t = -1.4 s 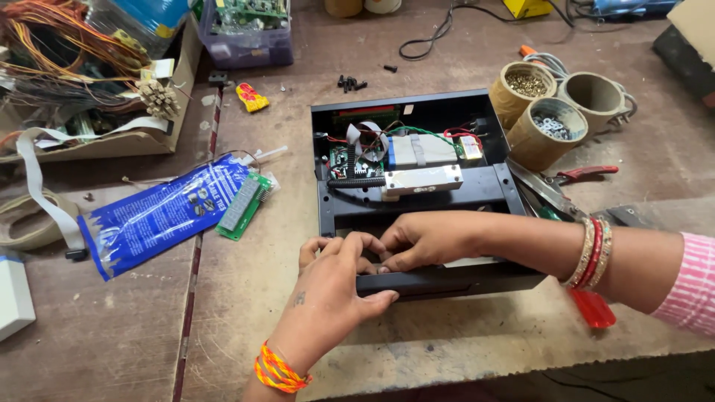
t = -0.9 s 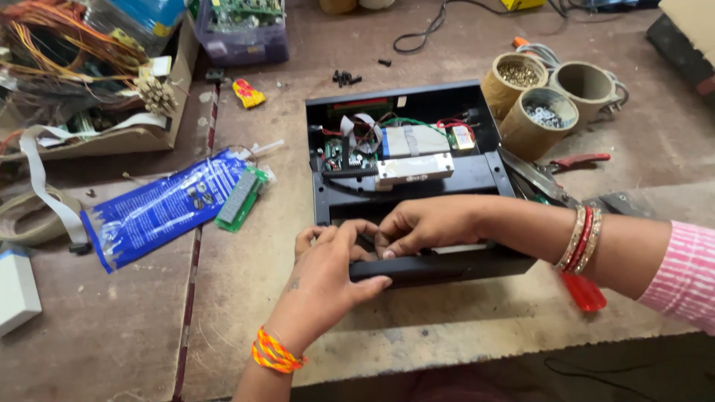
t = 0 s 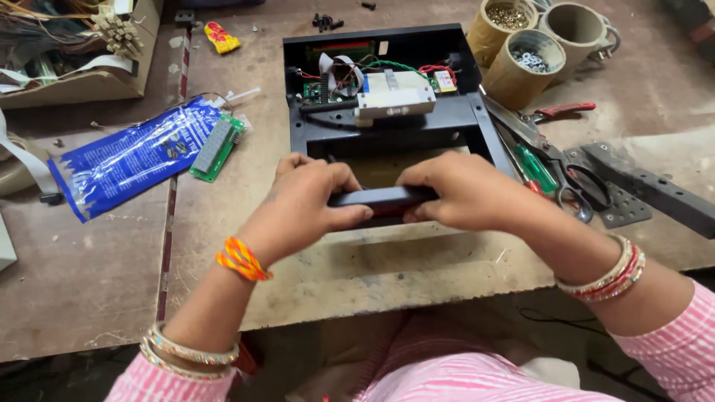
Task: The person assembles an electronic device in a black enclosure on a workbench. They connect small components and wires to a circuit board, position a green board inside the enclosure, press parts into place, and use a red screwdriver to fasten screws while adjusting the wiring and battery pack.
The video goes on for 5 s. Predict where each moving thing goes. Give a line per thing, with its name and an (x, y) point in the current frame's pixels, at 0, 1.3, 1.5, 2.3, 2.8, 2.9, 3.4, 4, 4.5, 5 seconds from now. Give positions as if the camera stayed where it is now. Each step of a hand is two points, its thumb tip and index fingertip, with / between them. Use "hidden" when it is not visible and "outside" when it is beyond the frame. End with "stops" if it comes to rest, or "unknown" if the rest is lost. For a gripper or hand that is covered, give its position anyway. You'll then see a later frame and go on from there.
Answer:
black metal electronics enclosure: (389, 128) (406, 79) (396, 97) (391, 123) (382, 99) (385, 104) (420, 105) (422, 106) (431, 114) (476, 313)
long green display circuit board: hidden hidden hidden hidden (407, 205) (406, 211) (408, 223) (386, 230) (382, 233) hidden
small black plastic spacer: hidden (467, 175) (468, 196) hidden hidden hidden hidden hidden hidden hidden
left hand: (365, 215)/(350, 200) (359, 110)/(356, 102) (359, 155)/(356, 145) (361, 212)/(361, 198) (359, 225)/(364, 213) (358, 230)/(367, 219) (358, 247)/(368, 237) (355, 265)/(367, 225) (355, 266)/(371, 228) (361, 270)/(369, 246)
right hand: (419, 217)/(402, 193) (478, 169)/(473, 165) (485, 214)/(474, 207) (401, 63)/(401, 60) (418, 105)/(421, 102) (422, 105)/(428, 101) (475, 231)/(486, 235) (402, 232)/(397, 222) (399, 237)/(393, 226) (386, 229)/(388, 212)

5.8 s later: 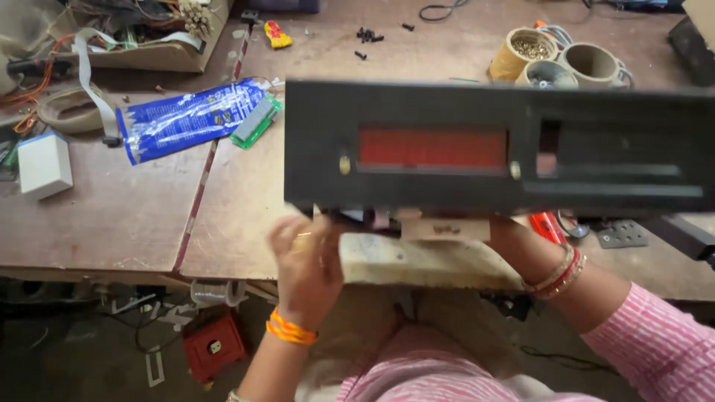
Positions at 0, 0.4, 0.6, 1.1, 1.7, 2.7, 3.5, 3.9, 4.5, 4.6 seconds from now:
black metal electronics enclosure: (492, 156) (509, 137) (504, 124) (457, 95) (447, 92) (422, 152) (431, 147) stops
long green display circuit board: hidden hidden hidden (413, 184) (405, 181) (402, 199) (421, 197) (420, 194) hidden hidden
left hand: (345, 243)/(359, 226) (380, 221)/(357, 156) (372, 200)/(363, 158) (364, 171)/(356, 150) (361, 163)/(348, 153) (351, 180)/(334, 176) (384, 197)/(390, 196) (391, 192)/(389, 189) (398, 217)/(389, 200) (397, 219)/(385, 197)
right hand: (412, 240)/(406, 230) (410, 207)/(398, 199) (419, 200)/(404, 192) (432, 202)/(424, 197) (425, 196)/(418, 188) (438, 192)/(428, 186) (440, 196)/(432, 194) (447, 197)/(438, 189) (404, 200)/(396, 201) (400, 205)/(396, 207)

